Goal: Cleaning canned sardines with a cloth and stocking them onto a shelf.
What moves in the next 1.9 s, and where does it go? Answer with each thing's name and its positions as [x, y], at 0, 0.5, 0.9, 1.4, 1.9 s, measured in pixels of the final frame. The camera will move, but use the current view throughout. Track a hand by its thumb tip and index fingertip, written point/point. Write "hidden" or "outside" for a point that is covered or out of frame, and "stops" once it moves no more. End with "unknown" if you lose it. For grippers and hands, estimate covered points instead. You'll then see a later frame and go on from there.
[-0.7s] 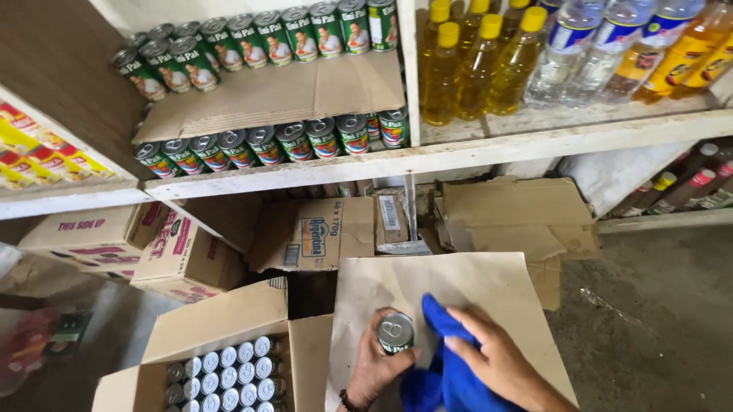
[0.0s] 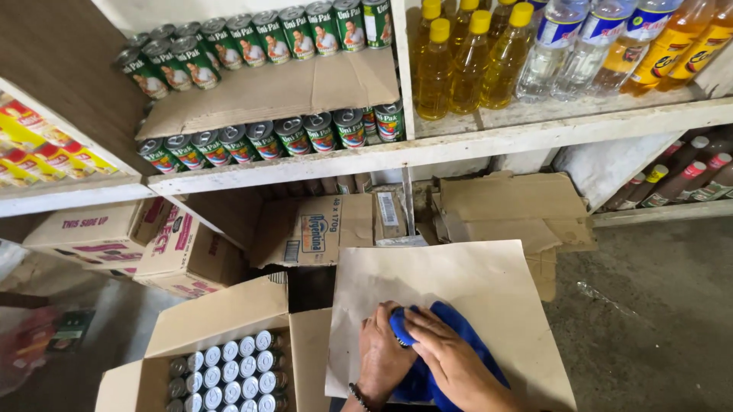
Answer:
blue cloth: [447, 349] [444, 363] [434, 378] [451, 340] [433, 332]
left hand: [416, 337]/[396, 308] [410, 343]/[396, 309] [412, 338]/[403, 311] [364, 310]/[384, 296] [360, 303]/[393, 297]
right hand: [415, 348]/[405, 326] [419, 337]/[407, 318] [419, 339]/[416, 349] [470, 299]/[453, 282] [389, 344]/[376, 322]

